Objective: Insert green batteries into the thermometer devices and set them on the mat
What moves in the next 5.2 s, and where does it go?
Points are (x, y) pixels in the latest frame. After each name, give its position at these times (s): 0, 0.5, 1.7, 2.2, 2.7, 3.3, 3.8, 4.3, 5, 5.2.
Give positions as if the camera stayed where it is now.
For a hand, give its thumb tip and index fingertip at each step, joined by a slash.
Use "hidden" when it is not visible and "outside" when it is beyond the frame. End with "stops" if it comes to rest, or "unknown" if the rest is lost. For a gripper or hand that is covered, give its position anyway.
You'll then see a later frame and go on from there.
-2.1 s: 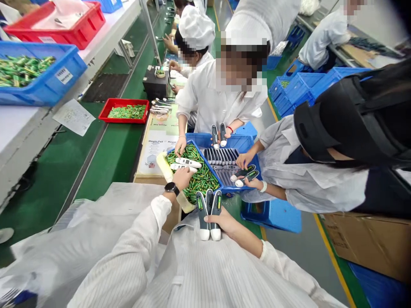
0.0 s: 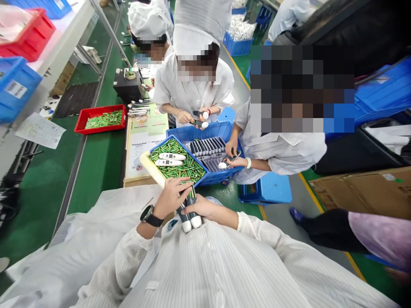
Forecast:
bunch of dark gray and white thermometers: (188, 211) (185, 213) hidden (193, 199) (195, 197) stops
left hand: (190, 189)/(195, 186) (186, 191)/(189, 188) (185, 187)/(184, 182) (176, 183)/(175, 182) (177, 184)/(176, 186) (176, 181)/(179, 179) (186, 184)/(188, 181) (194, 184)/(196, 179) stops

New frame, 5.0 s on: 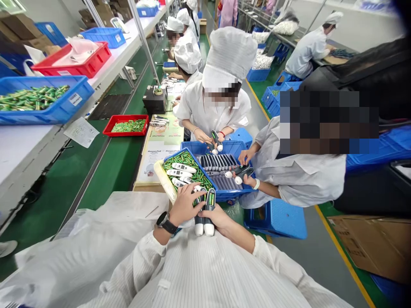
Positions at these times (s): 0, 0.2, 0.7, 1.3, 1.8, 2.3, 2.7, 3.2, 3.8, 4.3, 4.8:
bunch of dark gray and white thermometers: (204, 212) (205, 212) (204, 213) (203, 216) (200, 216) (198, 216) (191, 221) (180, 232) (181, 225) (188, 221) (187, 224)
left hand: (204, 202)/(207, 194) (204, 203)/(207, 195) (202, 196)/(205, 195) (201, 198)/(203, 198) (195, 199)/(190, 193) (199, 209)/(199, 206) (190, 215)/(194, 211) (180, 226)/(184, 217) (185, 219)/(185, 216) (192, 213)/(192, 211) (194, 219)/(191, 214)
right hand: (199, 215)/(199, 205) (199, 215)/(201, 206) (198, 216)/(201, 207) (197, 219)/(199, 209) (195, 224)/(196, 215) (196, 218)/(193, 213) (200, 198)/(198, 201) (197, 197)/(199, 194) (200, 204)/(201, 203) (190, 211)/(194, 204) (189, 213)/(197, 215)

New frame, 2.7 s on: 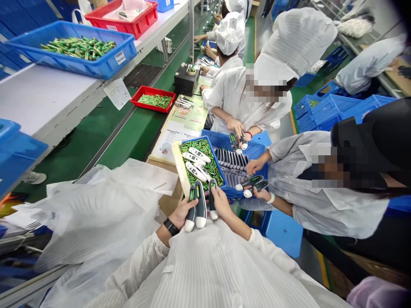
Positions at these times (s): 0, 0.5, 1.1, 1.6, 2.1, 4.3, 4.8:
bunch of dark gray and white thermometers: (199, 205) (187, 212) (191, 206) (199, 205) (197, 207) (175, 119) (172, 119)
left hand: (200, 200)/(203, 197) (188, 206)/(191, 199) (194, 202)/(193, 199) (203, 198)/(201, 197) (203, 204)/(199, 199) (172, 117)/(172, 114) (184, 157)/(190, 153)
right hand: (212, 187)/(208, 190) (206, 186)/(208, 184) (210, 193)/(211, 192) (201, 196)/(205, 190) (199, 197)/(205, 201) unknown

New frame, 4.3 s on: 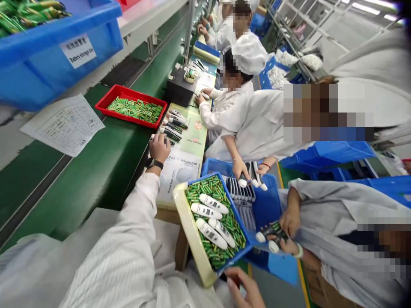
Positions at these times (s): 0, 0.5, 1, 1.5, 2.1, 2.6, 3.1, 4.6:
pair of white thermometers: (210, 207) (211, 208) (214, 210) (209, 183) (163, 152) (163, 148) stops
pair of white thermometers: (216, 233) (209, 229) (214, 229) (225, 237) (215, 218) (205, 210) (161, 154) (160, 159)
left hand: (169, 144)/(170, 139) (195, 214)/(203, 205) (201, 213)/(217, 201) (196, 190)/(209, 178) (160, 156)/(164, 150) (156, 153)/(153, 150) (160, 239)/(160, 237) (203, 235)/(201, 225)

